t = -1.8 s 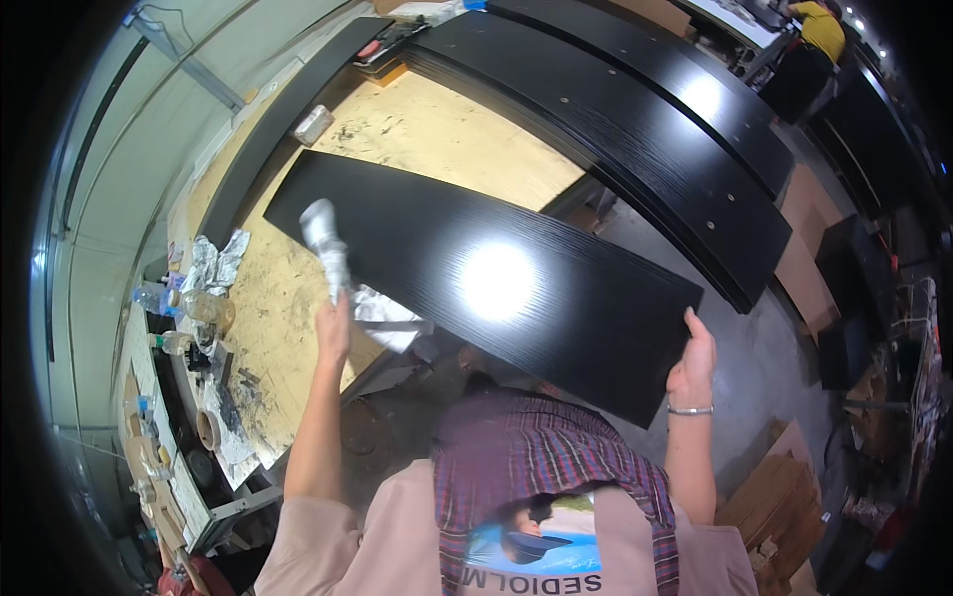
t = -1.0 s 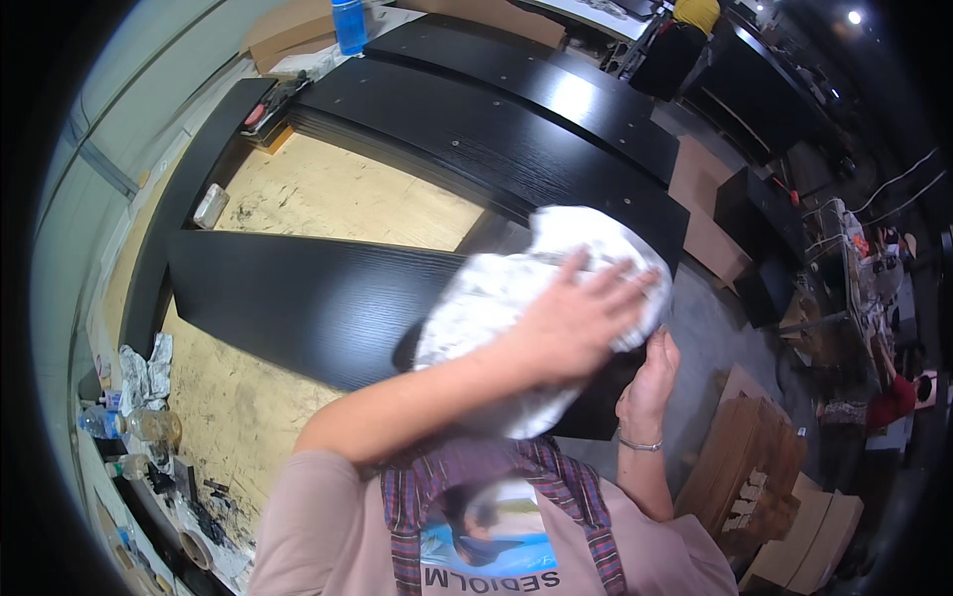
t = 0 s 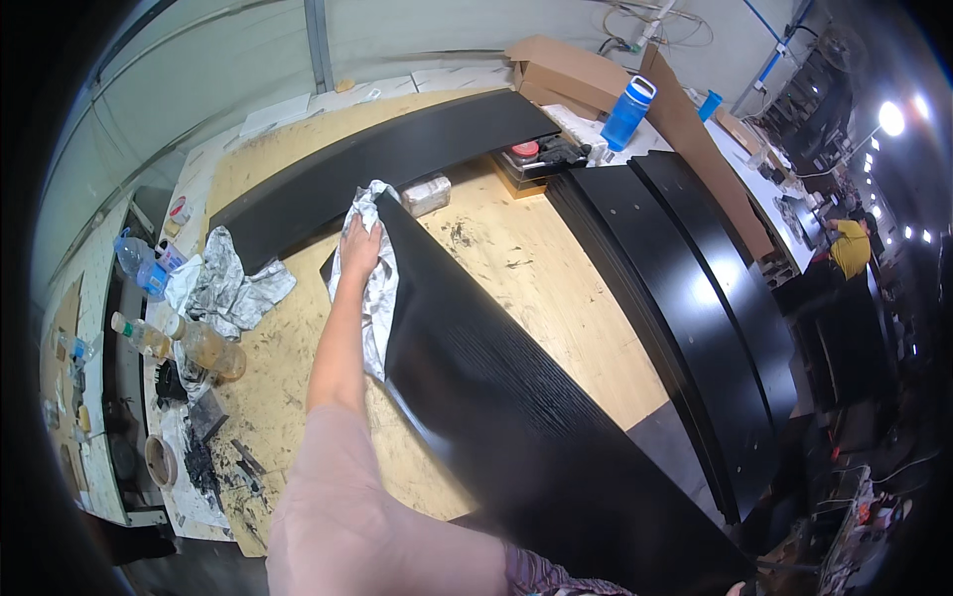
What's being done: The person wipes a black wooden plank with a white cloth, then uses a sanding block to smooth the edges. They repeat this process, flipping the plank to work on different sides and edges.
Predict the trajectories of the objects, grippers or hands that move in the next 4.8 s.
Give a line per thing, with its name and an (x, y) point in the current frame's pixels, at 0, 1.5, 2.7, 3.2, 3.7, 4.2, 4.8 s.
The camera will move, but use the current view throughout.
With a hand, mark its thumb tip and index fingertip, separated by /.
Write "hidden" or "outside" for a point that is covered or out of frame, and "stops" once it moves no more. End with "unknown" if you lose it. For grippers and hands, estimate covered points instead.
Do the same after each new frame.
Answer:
long black wooden plank: (499, 410) (533, 397) (606, 467) (654, 505) (659, 541) (567, 496) (528, 470)
stained white cloth: (369, 276) (606, 494) (499, 336) (531, 417) (532, 482) (650, 537) (546, 459)
left hand: (382, 222)/(358, 211) (639, 573)/(675, 556) (571, 396)/(567, 397) (678, 534)/(698, 503) (572, 566)/(592, 560) outside/(710, 591) (592, 543)/(598, 522)
right hand: (741, 578)/(730, 572) (744, 521)/(729, 515) (729, 522)/(723, 528) (804, 568)/(799, 552) (777, 555)/(776, 542) (725, 560)/(717, 547) (713, 563)/(710, 545)

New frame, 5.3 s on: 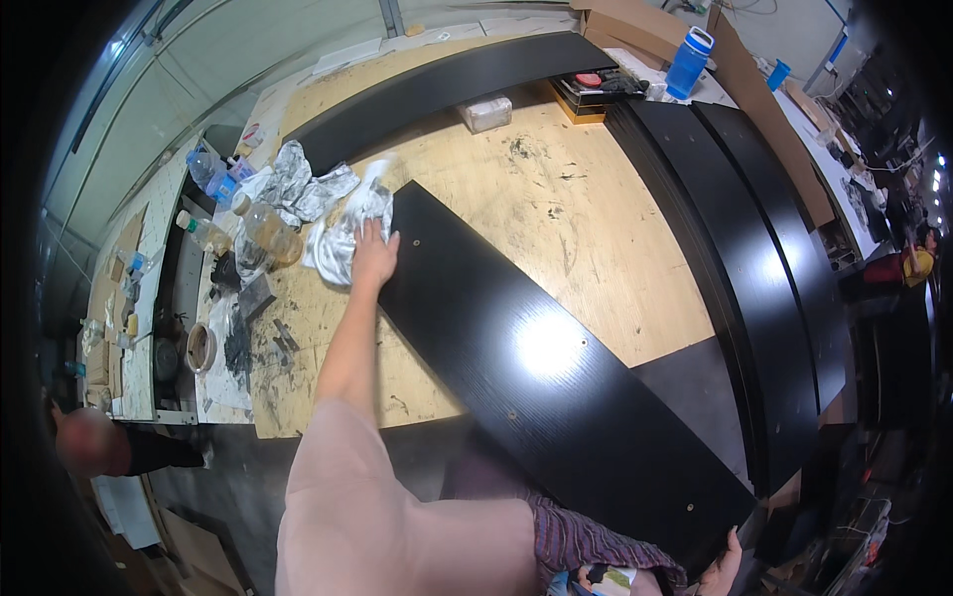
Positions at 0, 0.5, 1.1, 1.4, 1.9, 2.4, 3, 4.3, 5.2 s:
long black wooden plank: (543, 375) (569, 370) (645, 471) (657, 481) (571, 419) (503, 348) (478, 306) (537, 323) (549, 321)
stained white cloth: (350, 235) (618, 327) (760, 493) (615, 366) (463, 195) stops
left hand: (399, 234)/(373, 219) (630, 397)/(679, 359) (759, 524)/(802, 503) (635, 411)/(653, 394) (419, 177)/(408, 150) (343, 168)/(355, 167) (334, 165)/(343, 159) (375, 222)/(382, 220) (383, 231)/(381, 229)
right hand: (737, 523)/(713, 524) (764, 518)/(762, 505) (753, 542)/(756, 529) (746, 550)/(740, 541) (731, 549)/(743, 534) unknown

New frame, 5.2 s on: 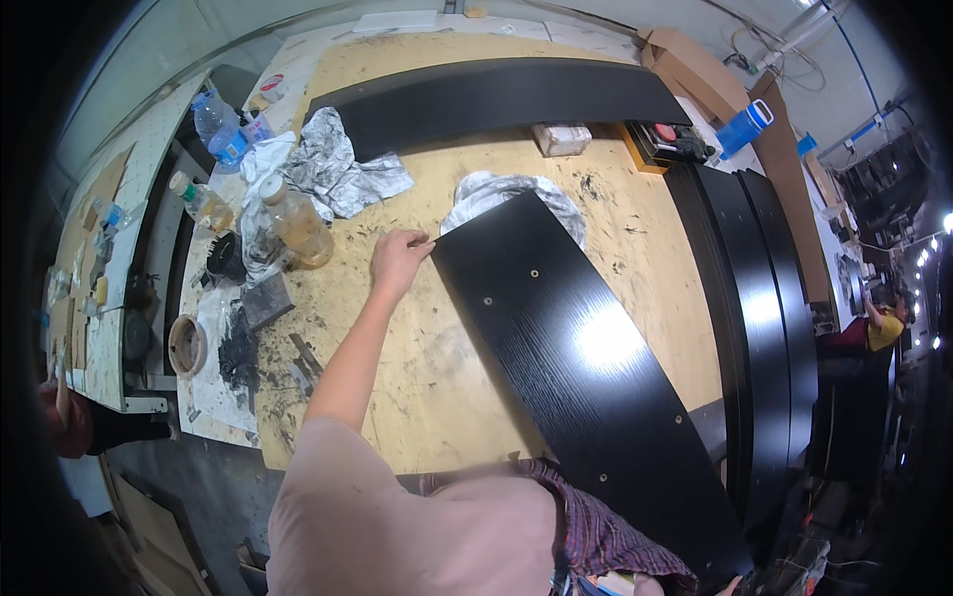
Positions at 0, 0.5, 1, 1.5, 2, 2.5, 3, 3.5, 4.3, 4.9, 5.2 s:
long black wooden plank: (596, 372) (597, 386) (554, 383) (619, 450) (672, 520) (695, 545) (700, 551) (660, 496) (666, 501) (678, 485) (726, 514)
left hand: (429, 245)/(424, 240) (469, 192)/(464, 187) (435, 168)/(443, 169) (411, 172)/(416, 143) (635, 471)/(641, 464) (716, 551)/(719, 545) (713, 540)/(720, 534) (575, 456)/(580, 452) (613, 416)/(607, 419) (669, 445)/(653, 459) (725, 521)/(746, 519)

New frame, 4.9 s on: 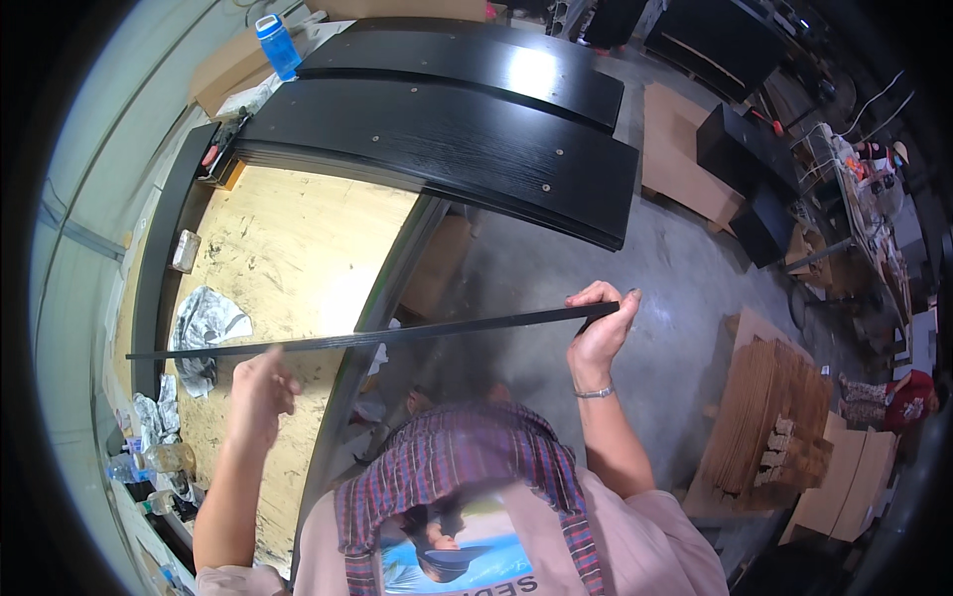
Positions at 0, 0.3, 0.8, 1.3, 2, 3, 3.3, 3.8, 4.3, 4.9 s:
long black wooden plank: (372, 338) (381, 323) (317, 321) (249, 332) (239, 352) (271, 384) (273, 389) (334, 195) (433, 168) (426, 147)
left hand: (278, 346)/(281, 369) (398, 325)/(409, 295) (403, 297)/(408, 261) (281, 336)/(253, 308) (150, 370)/(139, 352) (180, 398)/(188, 389) (175, 415)/(176, 396) (223, 219)/(235, 213) (306, 179)/(320, 175) (316, 162)/(339, 150)
right hand: (639, 290)/(587, 308) (663, 279)/(596, 309) (671, 257)/(620, 259) (732, 266)/(696, 245) (756, 295)/(749, 284) (779, 375)/(732, 389) (768, 375)/(736, 386) (700, 342)/(690, 305) (722, 261)/(719, 273) (556, 147)/(543, 163)

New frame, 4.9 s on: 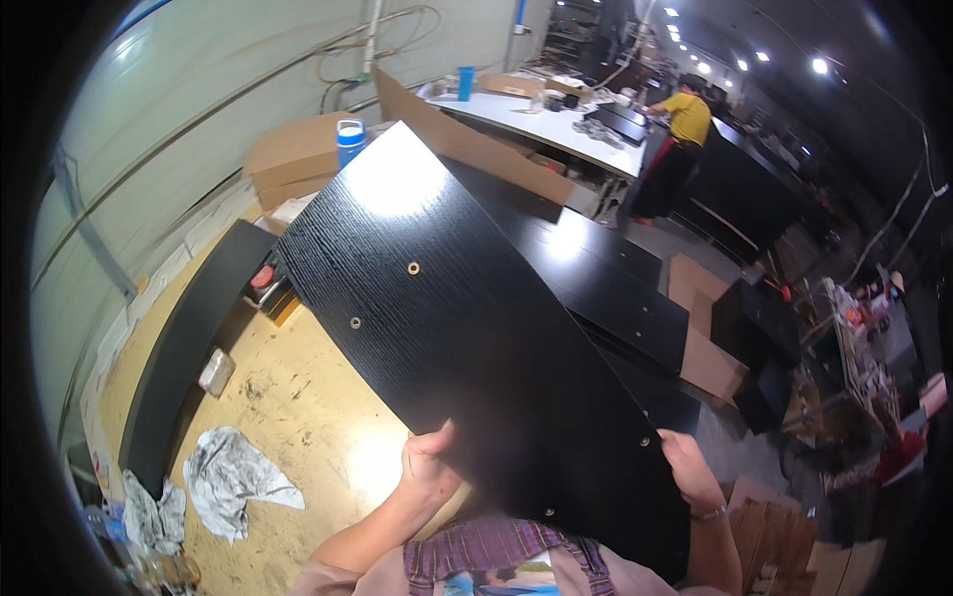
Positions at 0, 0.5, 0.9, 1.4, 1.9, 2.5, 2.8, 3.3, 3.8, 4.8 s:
long black wooden plank: (543, 410) (601, 445) (634, 440) (665, 441) (637, 441) (537, 332) (506, 333) (498, 335) (493, 352) (493, 352)
stained white cloth: (235, 477) (245, 469) (233, 459) (503, 329) (264, 380) (327, 411) (325, 414) (294, 312) (418, 451) (401, 458)
left hand: (445, 421)/(466, 405) (231, 456)/(204, 445) (213, 446)/(205, 438) (500, 332)/(518, 321) (259, 371)/(256, 366) (354, 418)/(350, 399) (354, 419)/(350, 401) (289, 323)/(284, 312) (411, 425)/(419, 415) (402, 411)/(378, 397)
right hand: (661, 439)/(646, 448) (669, 444)/(657, 461) (683, 468)/(671, 472) (693, 501)/(680, 497) (692, 479)/(679, 477) (586, 300)/(585, 319) (546, 300)/(547, 318) (520, 309)/(536, 304) (515, 305)/(529, 298) (495, 292)/(509, 293)

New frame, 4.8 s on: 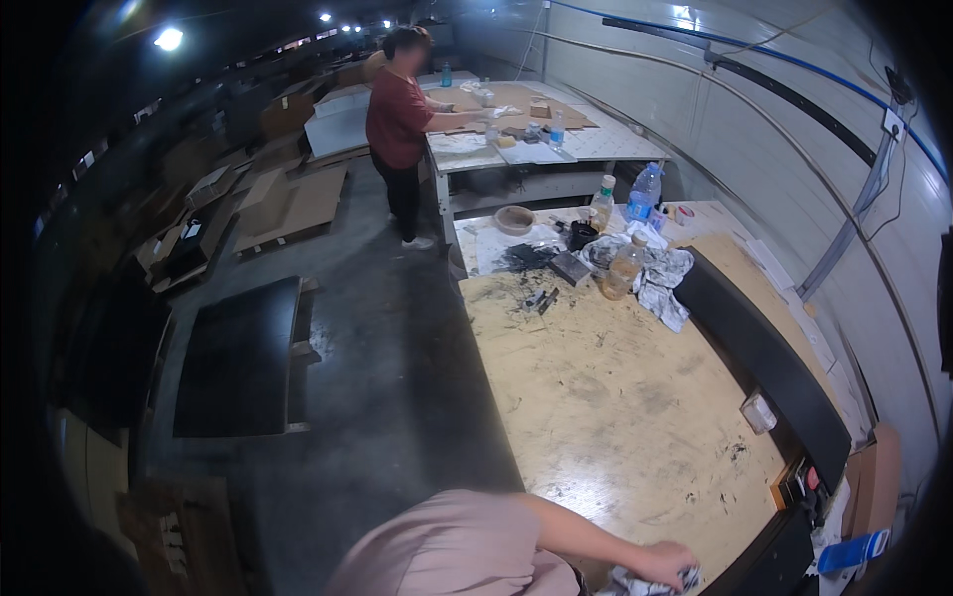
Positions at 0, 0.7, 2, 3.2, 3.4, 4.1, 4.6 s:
stained white cloth: (648, 581) (569, 350) hidden (591, 365) (598, 366) outside outside
long black wooden plank: (774, 358) (774, 358) (784, 409) (604, 503) (593, 512) (576, 522) (553, 541)
left hand: (674, 590)/(692, 571) (611, 403)/(616, 388) (742, 359)/(745, 365) (570, 469)/(557, 475) (596, 407)/(604, 396) outside outside

